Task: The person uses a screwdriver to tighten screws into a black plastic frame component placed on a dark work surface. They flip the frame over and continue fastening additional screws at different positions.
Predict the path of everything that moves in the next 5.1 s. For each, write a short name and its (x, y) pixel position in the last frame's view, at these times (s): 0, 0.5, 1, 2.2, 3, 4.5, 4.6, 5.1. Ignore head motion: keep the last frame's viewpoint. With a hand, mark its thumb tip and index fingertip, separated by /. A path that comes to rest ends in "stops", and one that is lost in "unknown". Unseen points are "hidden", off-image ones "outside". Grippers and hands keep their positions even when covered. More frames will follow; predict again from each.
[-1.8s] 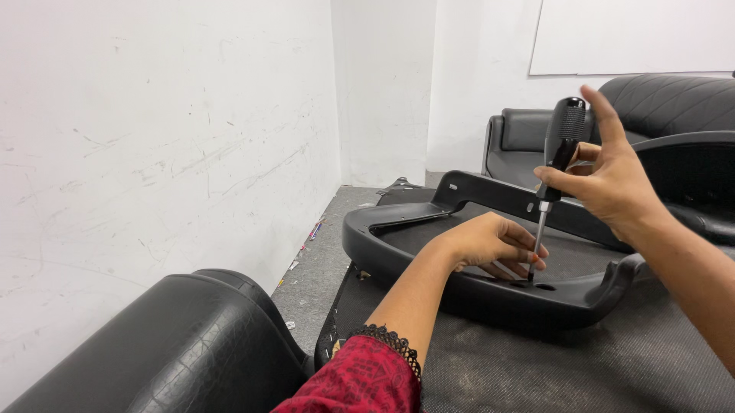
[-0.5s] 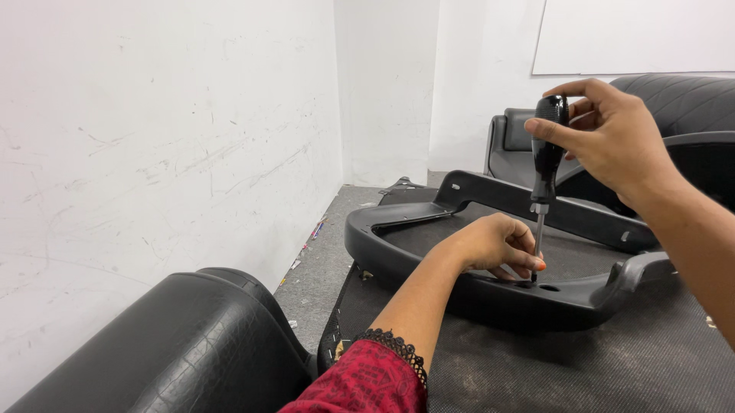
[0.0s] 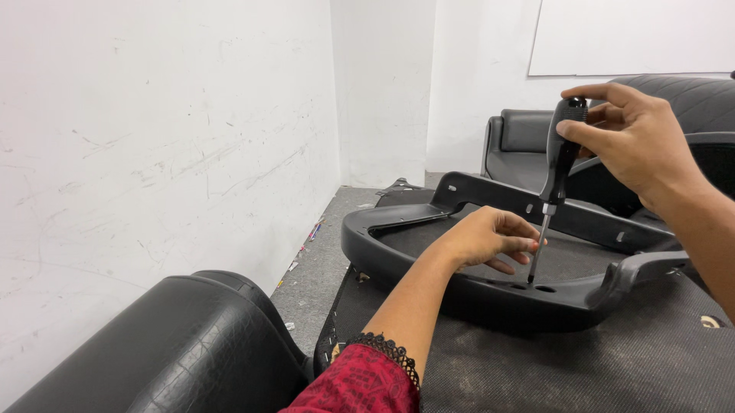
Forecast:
black-handled screwdriver: (557, 178) (552, 178) (556, 177) (562, 177) (552, 175) stops
right hand: (559, 129)/(566, 103) (562, 117)/(567, 97) (553, 113)/(575, 102) (589, 105)/(585, 98) (548, 121)/(565, 97) (560, 105)/(554, 98) (559, 104)/(546, 99) (555, 106)/(555, 99)

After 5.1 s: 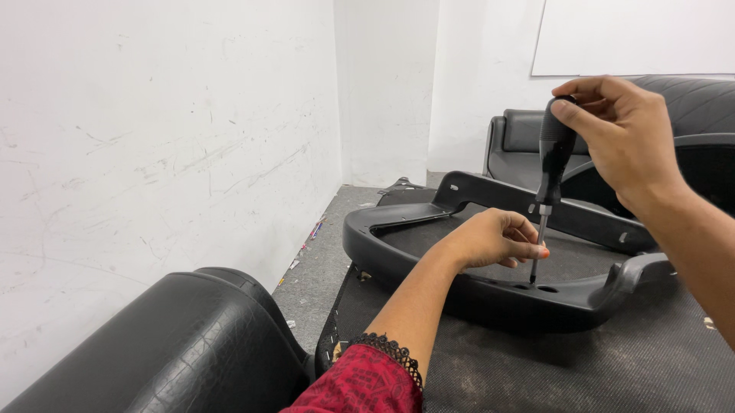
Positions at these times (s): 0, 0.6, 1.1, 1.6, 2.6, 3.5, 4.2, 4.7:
right hand: (558, 107)/(559, 101) (559, 107)/(574, 98) (555, 109)/(566, 98) (561, 110)/(565, 97) (554, 109)/(558, 102) (572, 104)/(567, 96) (563, 102)/(554, 97) (553, 109)/(560, 102)

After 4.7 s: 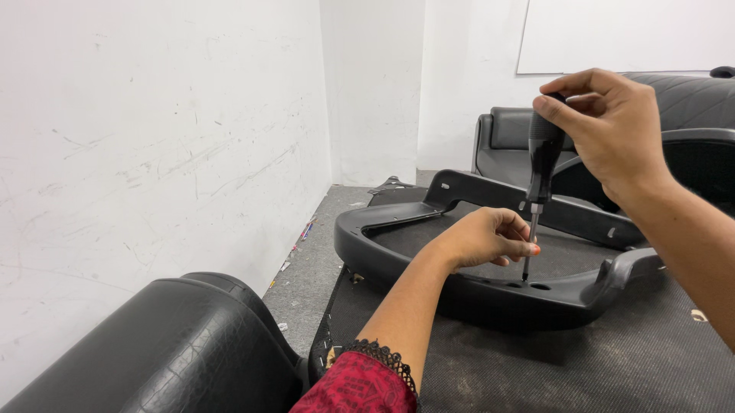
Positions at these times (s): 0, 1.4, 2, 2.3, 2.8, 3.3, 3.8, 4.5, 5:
left hand: (537, 253)/(526, 245) (549, 240)/(530, 236) (526, 214)/(522, 227) (520, 226)/(522, 232) (514, 229)/(525, 233) stops
right hand: (540, 106)/(546, 99) (550, 102)/(558, 98) (536, 106)/(551, 101) (549, 102)/(542, 95) (544, 96)/(555, 91) (548, 99)/(558, 102) (554, 97)/(542, 96) (551, 100)/(535, 98) (540, 105)/(543, 102)

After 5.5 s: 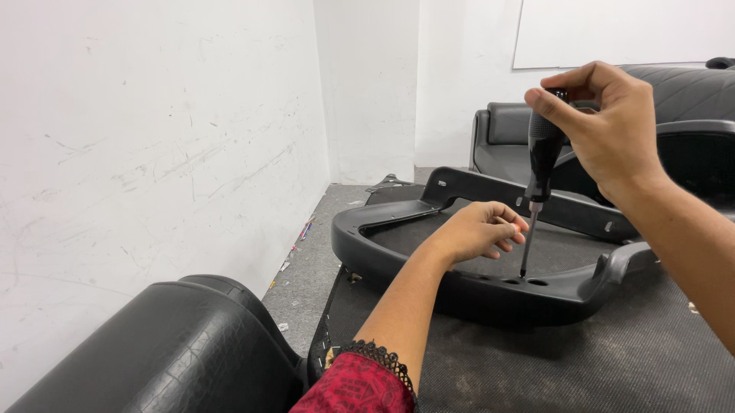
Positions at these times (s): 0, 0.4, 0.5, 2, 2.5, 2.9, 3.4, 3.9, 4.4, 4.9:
right hand: (533, 99)/(546, 96) (545, 98)/(544, 84) (543, 98)/(539, 86) (536, 106)/(547, 96) (550, 104)/(548, 89) (540, 108)/(553, 92) (538, 104)/(549, 93) (547, 104)/(544, 91) (539, 114)/(552, 93) (547, 102)/(558, 90)

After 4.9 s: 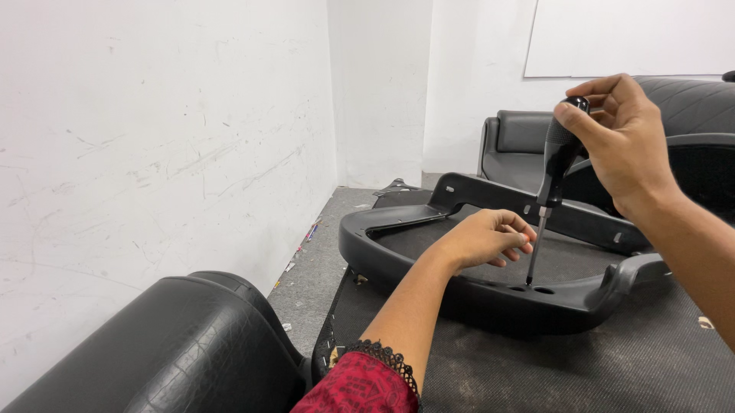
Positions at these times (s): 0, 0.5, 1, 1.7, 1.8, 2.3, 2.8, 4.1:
right hand: (561, 111)/(572, 98) (578, 104)/(562, 99) (553, 117)/(560, 102) (560, 112)/(569, 101) (561, 114)/(563, 101) (552, 115)/(563, 104) (557, 112)/(559, 101) (565, 107)/(567, 102)

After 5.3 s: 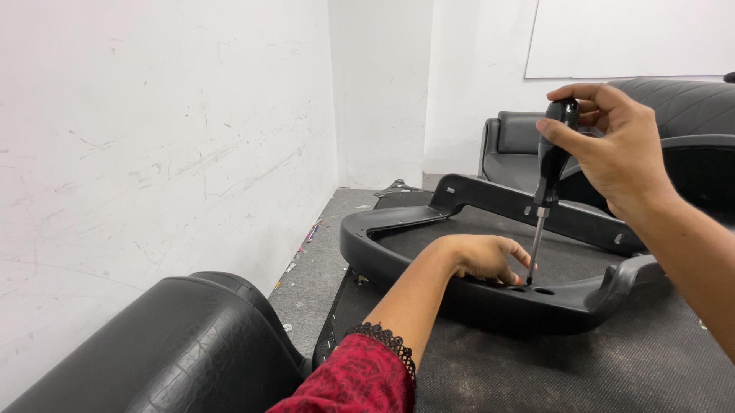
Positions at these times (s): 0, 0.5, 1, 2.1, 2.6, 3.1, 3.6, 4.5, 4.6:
left hand: (519, 286)/(531, 270) (520, 287)/(532, 265) (519, 284)/(527, 269) (523, 284)/(507, 285) stops
right hand: (542, 126)/(553, 103) (546, 125)/(557, 93) (532, 167)/(566, 98) (535, 162)/(585, 109) (545, 168)/(579, 97) (540, 153)/(571, 95) (538, 146)/(574, 94) (542, 145)/(577, 96) (536, 151)/(578, 96)

